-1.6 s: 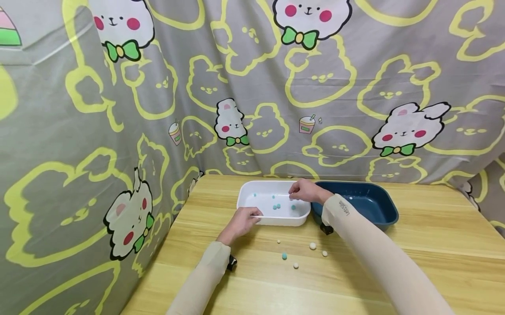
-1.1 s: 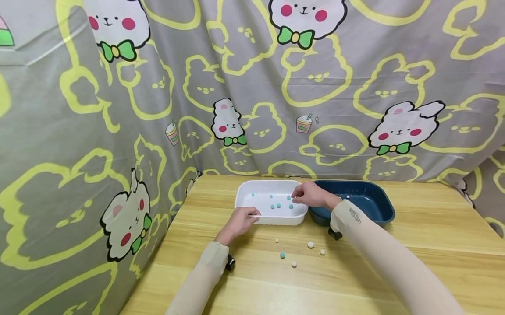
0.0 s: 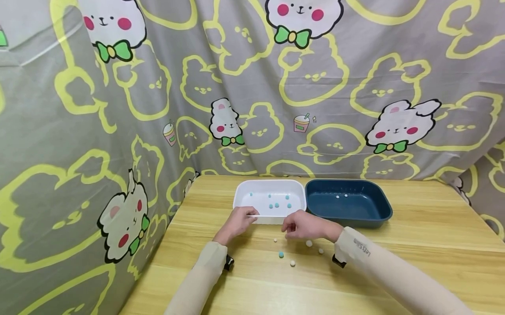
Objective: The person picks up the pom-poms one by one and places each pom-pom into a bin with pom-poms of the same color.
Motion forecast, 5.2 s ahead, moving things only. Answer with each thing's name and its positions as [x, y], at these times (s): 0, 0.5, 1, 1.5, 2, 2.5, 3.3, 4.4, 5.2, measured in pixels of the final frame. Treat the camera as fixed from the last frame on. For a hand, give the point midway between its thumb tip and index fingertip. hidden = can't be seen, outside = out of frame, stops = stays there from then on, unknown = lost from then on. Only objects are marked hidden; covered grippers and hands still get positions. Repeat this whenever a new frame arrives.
light blue pom-pom: [281, 255] [281, 255] [280, 254] [281, 251] [283, 245] [285, 239] [287, 219] [285, 199] [286, 196]
right hand: [285, 237] [283, 254] [281, 259] [282, 257] [284, 250] [286, 242] [287, 222] [286, 203] [285, 198]

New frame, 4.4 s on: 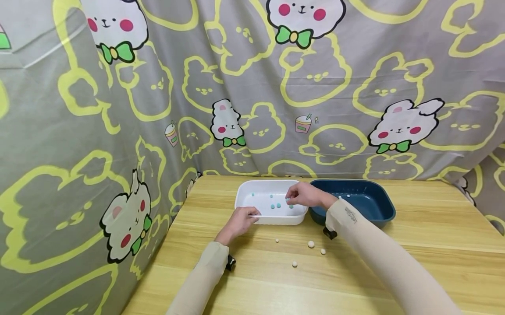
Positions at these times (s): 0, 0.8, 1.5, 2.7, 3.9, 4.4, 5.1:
left hand: [260, 220] [261, 220] [260, 221] [266, 219] [282, 242] [280, 245] [285, 242]
right hand: [287, 203] [287, 199] [290, 196] [310, 207] [371, 222] stops

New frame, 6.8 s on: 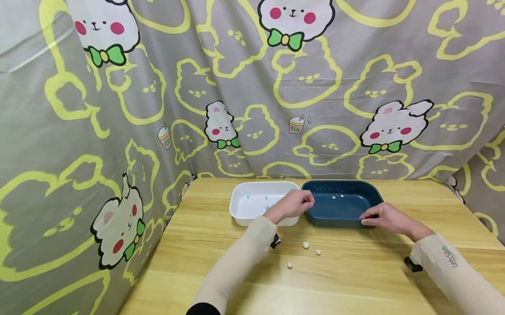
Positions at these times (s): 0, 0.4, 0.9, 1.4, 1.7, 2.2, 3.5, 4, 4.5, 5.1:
left hand: [315, 206] [317, 202] [319, 202] [321, 202] [320, 202] [319, 201] [304, 233] [295, 257] [291, 269] [290, 272]

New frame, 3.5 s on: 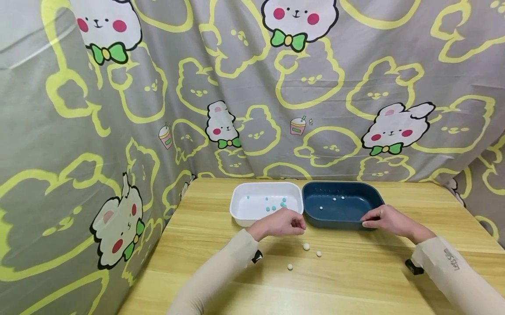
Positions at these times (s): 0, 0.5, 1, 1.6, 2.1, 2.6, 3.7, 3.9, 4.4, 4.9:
medium white pom-pom: [290, 267] [290, 267] [290, 267] [289, 267] [290, 266] [298, 254] [305, 224] [307, 220] [309, 211] [310, 202]
left hand: [305, 234] [296, 258] [292, 271] [291, 273] [291, 272] [300, 260] [308, 228] [309, 225] [312, 215] [312, 206]

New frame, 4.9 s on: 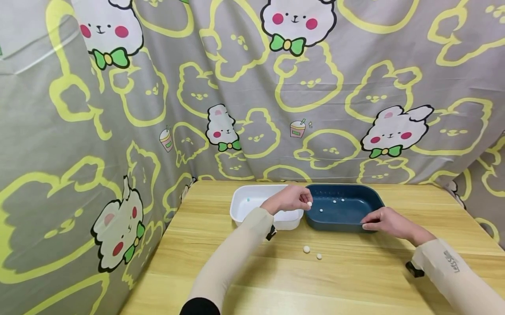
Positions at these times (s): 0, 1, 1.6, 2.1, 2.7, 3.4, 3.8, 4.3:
left hand: [312, 208] [313, 202] [314, 199] [312, 198] [311, 208] [311, 228] [308, 239] [307, 251]

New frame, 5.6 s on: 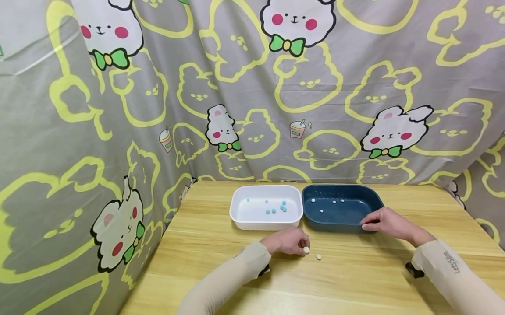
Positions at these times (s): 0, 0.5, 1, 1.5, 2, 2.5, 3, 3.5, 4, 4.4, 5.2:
large white pom-pom: [306, 249] [306, 248] [309, 241] [311, 233] [313, 226] [316, 219] [319, 211] [323, 201] [322, 198] [325, 199] [328, 201]
left hand: [307, 255] [308, 254] [311, 248] [313, 238] [316, 231] [318, 223] [322, 215] [326, 205] [325, 201] [327, 201] [330, 204]

